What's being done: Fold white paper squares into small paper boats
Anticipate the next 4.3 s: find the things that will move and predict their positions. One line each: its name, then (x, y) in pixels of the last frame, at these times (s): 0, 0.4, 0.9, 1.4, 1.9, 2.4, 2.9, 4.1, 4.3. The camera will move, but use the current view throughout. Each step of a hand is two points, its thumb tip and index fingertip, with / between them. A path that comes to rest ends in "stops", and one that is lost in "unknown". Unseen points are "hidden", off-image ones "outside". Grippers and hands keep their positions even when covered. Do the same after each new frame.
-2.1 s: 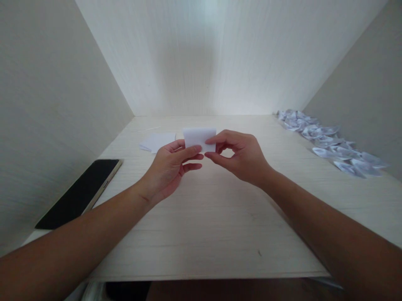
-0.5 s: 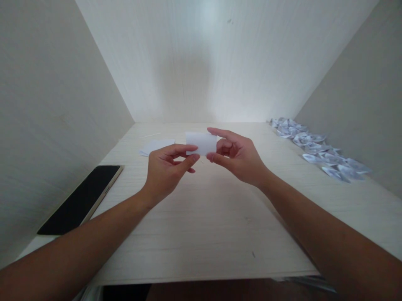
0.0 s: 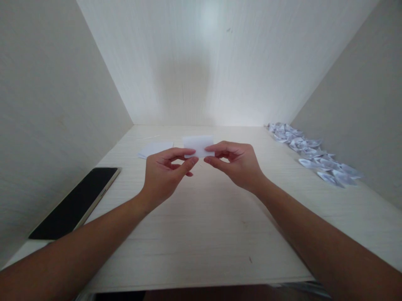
folded white paper square: (199, 146) (200, 147) (201, 147) (205, 142) (202, 167) stops
left hand: (200, 160)/(196, 151) (202, 161)/(199, 154) (201, 162)/(200, 154) (207, 171)/(208, 155) (202, 161)/(198, 146) (203, 161)/(199, 153) (203, 161)/(197, 154) (201, 156)/(196, 152) (202, 156)/(196, 152)
right hand: (203, 161)/(203, 151) (202, 164)/(205, 152) (202, 164)/(205, 154) (207, 152)/(209, 129) (208, 161)/(201, 152) (204, 162)/(204, 155) (202, 164)/(204, 156) (205, 160)/(205, 152) (204, 156)/(205, 152)

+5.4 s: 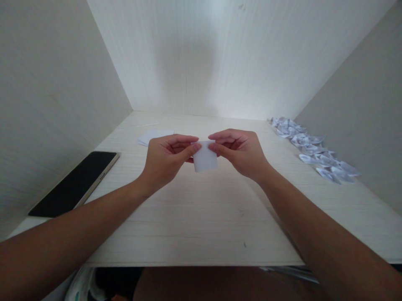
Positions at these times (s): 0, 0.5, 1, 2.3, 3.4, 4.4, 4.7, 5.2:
folded white paper square: (205, 156) (205, 155) (204, 156) (204, 158) (205, 165) stops
left hand: (204, 145)/(199, 140) (203, 145)/(199, 140) (204, 145)/(199, 140) (205, 144)/(198, 148) (207, 153)/(199, 159) (207, 158)/(200, 161) (206, 158)/(199, 161) (205, 155)/(198, 161)
right hand: (206, 147)/(208, 139) (206, 146)/(207, 140) (205, 150)/(206, 141) (203, 148)/(206, 152) (199, 152)/(202, 159) (202, 153)/(203, 159) stops

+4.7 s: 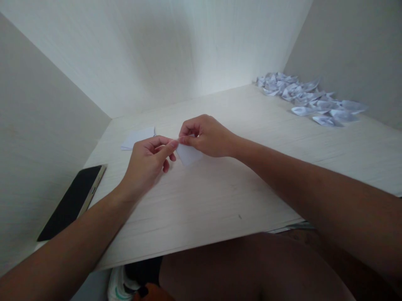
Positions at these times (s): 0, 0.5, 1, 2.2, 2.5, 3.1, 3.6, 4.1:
folded white paper square: (189, 151) (189, 150) (193, 157) (198, 139) (186, 141) (178, 135) (170, 132) (178, 131)
left hand: (181, 142)/(177, 148) (182, 141)/(178, 149) (191, 147)/(183, 157) (192, 144)/(185, 146) (185, 143)/(172, 141) (175, 138)/(162, 133) (169, 134)/(162, 133) unknown
right hand: (179, 139)/(183, 144) (180, 138)/(183, 144) (182, 143)/(183, 149) (188, 122)/(191, 128) (176, 125)/(183, 132) (183, 134)/(191, 135) (188, 138)/(180, 127) (180, 131)/(182, 131)

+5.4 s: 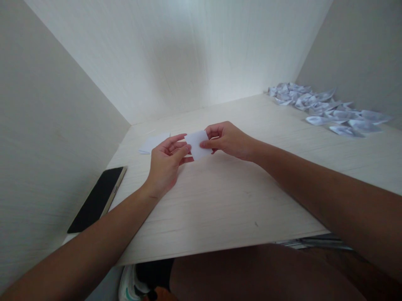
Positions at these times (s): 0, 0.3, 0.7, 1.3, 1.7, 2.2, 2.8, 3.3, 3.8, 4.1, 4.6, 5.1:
folded white paper square: (199, 145) (199, 144) (199, 145) (195, 142) (198, 136) (196, 135) (196, 135) (196, 138) (193, 139) stops
left hand: (196, 145)/(187, 137) (196, 148)/(191, 145) (195, 151)/(192, 147) (191, 149)/(189, 144) (196, 147)/(188, 140) (194, 143)/(191, 141) (195, 144)/(190, 137) (194, 142)/(184, 135) (190, 138)/(184, 133) stops
right hand: (200, 146)/(205, 146) (200, 146)/(207, 145) (201, 146)/(207, 144) (202, 151)/(195, 142) (198, 142)/(200, 144) (193, 136)/(199, 142) (192, 137)/(195, 141) (193, 141)/(198, 147) (189, 137)/(201, 136) (188, 137)/(203, 136) (189, 137)/(194, 128) (188, 137)/(194, 132)

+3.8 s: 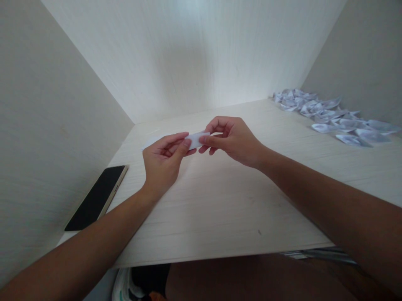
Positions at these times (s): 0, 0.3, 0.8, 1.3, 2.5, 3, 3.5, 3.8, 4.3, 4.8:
folded white paper square: (197, 140) (197, 140) (197, 140) (197, 141) (196, 141) (203, 152) (200, 145) (201, 146) (205, 158) (206, 162)
left hand: (194, 139)/(188, 134) (194, 139)/(188, 135) (195, 139)/(188, 135) (195, 138)/(188, 134) (192, 138)/(186, 135) (202, 150)/(197, 145) (201, 145)/(197, 145) (202, 144)/(196, 147) (203, 152)/(198, 157) (201, 154)/(197, 161)
right hand: (194, 139)/(206, 138) (193, 139)/(207, 138) (193, 138)/(199, 129) (192, 138)/(198, 134) (196, 142)/(199, 138) (196, 153)/(206, 157) (192, 147)/(203, 150) (193, 150)/(206, 152) (198, 148)/(203, 153) (195, 148)/(205, 154)

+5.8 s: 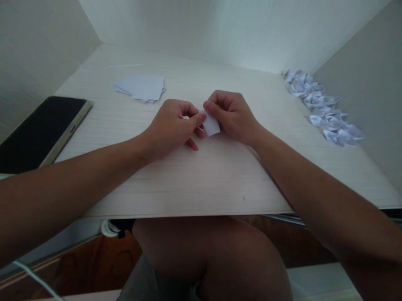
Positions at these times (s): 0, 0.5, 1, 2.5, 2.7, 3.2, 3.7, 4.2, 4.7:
folded white paper square: (210, 123) (210, 124) (212, 134) (216, 118) (218, 122) (217, 124) (217, 122) (213, 132) (206, 140)
left hand: (218, 112)/(203, 123) (217, 120)/(205, 125) (213, 129)/(205, 136) (216, 119)/(215, 111) (224, 120)/(215, 113) (219, 115)/(213, 110) (225, 114)/(213, 108) (220, 126)/(212, 128) (202, 132)/(200, 133)
right hand: (196, 101)/(210, 113) (196, 106)/(211, 118) (197, 112)/(212, 124) (213, 103)/(222, 111) (211, 110)/(220, 117) (218, 107)/(219, 116) (220, 117)/(221, 110) (216, 128)/(221, 120) (211, 134)/(210, 133)

